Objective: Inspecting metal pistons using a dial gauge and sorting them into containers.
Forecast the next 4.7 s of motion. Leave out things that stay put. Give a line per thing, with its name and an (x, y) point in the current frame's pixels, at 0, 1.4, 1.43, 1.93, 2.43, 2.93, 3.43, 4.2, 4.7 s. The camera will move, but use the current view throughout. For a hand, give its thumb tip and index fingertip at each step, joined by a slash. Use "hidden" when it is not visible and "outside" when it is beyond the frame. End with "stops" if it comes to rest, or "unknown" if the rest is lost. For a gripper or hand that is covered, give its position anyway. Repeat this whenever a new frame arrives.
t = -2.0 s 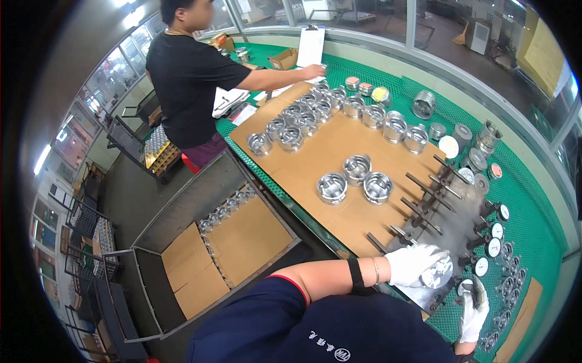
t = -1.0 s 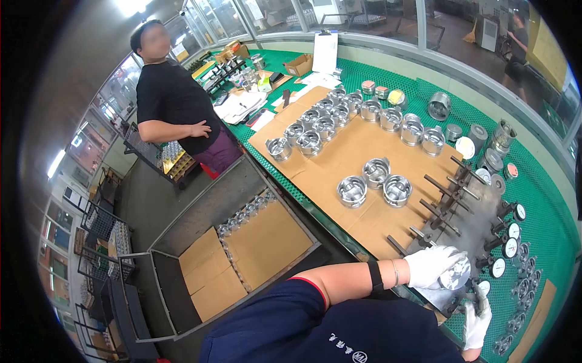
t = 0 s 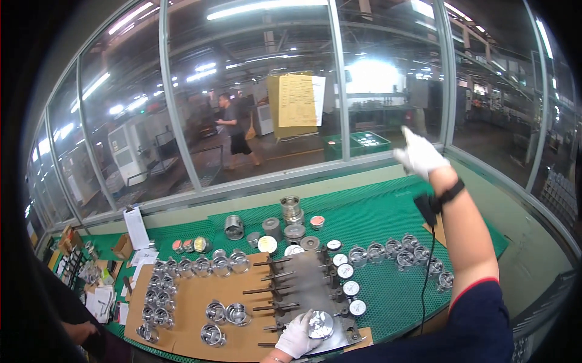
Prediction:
shiny aluminum piston: (318, 326) (325, 323) (325, 324) (325, 323) (325, 327) (319, 321) (335, 320) (362, 317) (389, 269)
right hand: (396, 152)/(406, 129) (348, 336)/(350, 336) (348, 336)/(350, 336) (347, 333)/(348, 333) (344, 348)/(342, 333) (333, 345)/(337, 327) (332, 341)/(337, 325) (374, 309)/(368, 292) (390, 272)/(386, 275)

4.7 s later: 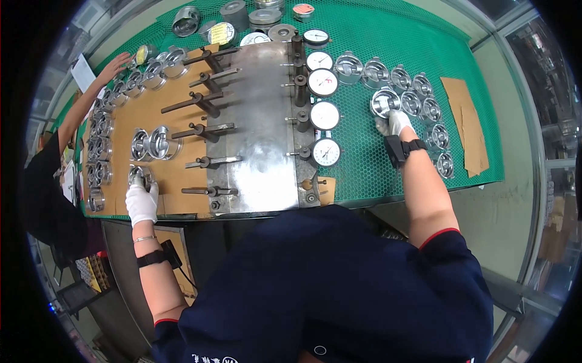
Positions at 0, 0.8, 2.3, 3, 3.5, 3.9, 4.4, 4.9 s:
shiny aluminum piston: (140, 178) (219, 192) (260, 150) (415, 113) (364, 105) (361, 97) stops
left hand: (154, 185)/(139, 172) (190, 196)/(193, 191) (272, 171)/(262, 123) (184, 169)/(163, 143) (95, 205)/(88, 203) (136, 205)/(126, 196) (170, 197)/(154, 184) (171, 201)/(152, 186)
right hand: (385, 109)/(379, 110) (259, 211)/(248, 149) (282, 191)/(296, 158) (423, 131)/(424, 122) (360, 119)/(360, 118) (370, 98)/(368, 93) (367, 127)/(360, 135) (365, 131)/(359, 138)

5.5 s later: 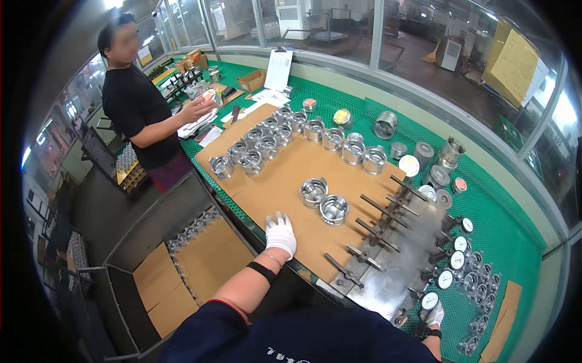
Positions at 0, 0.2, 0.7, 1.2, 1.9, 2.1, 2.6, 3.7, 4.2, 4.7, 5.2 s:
right hand: (439, 298)/(430, 301) (439, 298)/(430, 300) (439, 297)/(431, 300) (437, 297)/(429, 299) (440, 298)/(433, 298) (439, 298)/(431, 299) (438, 298)/(432, 299) (438, 299)/(431, 300) (436, 300)/(431, 301) (439, 285)/(435, 285) (437, 286)/(434, 286)

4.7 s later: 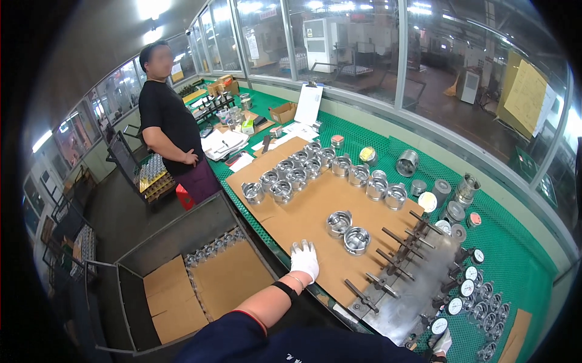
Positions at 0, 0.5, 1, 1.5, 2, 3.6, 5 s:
right hand: (450, 316)/(446, 316) (448, 317)/(445, 317) (448, 317)/(447, 317) (446, 320)/(445, 319) (445, 327)/(445, 325) (436, 335)/(444, 328) (443, 329)/(441, 330)

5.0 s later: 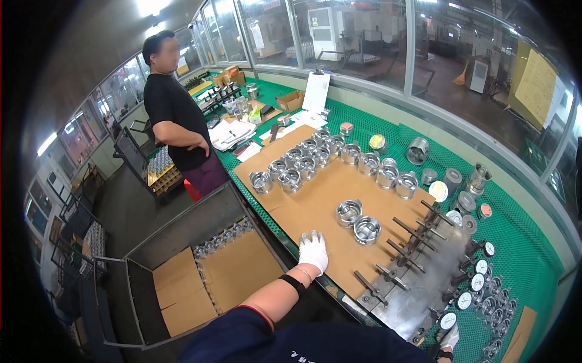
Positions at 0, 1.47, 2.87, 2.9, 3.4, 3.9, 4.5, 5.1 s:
right hand: (451, 323)/(449, 324) (451, 323)/(445, 323) (454, 327)/(450, 326) (455, 326)/(451, 325) (455, 329)/(457, 326) (445, 328)/(451, 323) (454, 335)/(461, 331) (449, 330)/(453, 328)

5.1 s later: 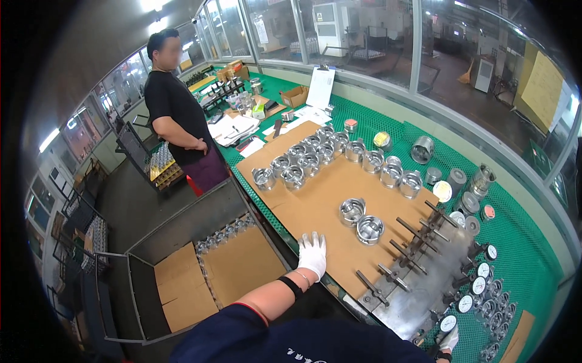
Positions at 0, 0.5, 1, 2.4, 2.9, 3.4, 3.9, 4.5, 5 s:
right hand: (448, 331)/(452, 329) (449, 328)/(449, 328) (450, 323)/(447, 324) (453, 322)/(442, 326) (454, 322)/(442, 327) (455, 323)/(442, 328) (456, 323)/(444, 329) (458, 322)/(448, 325) (461, 320)/(450, 321)

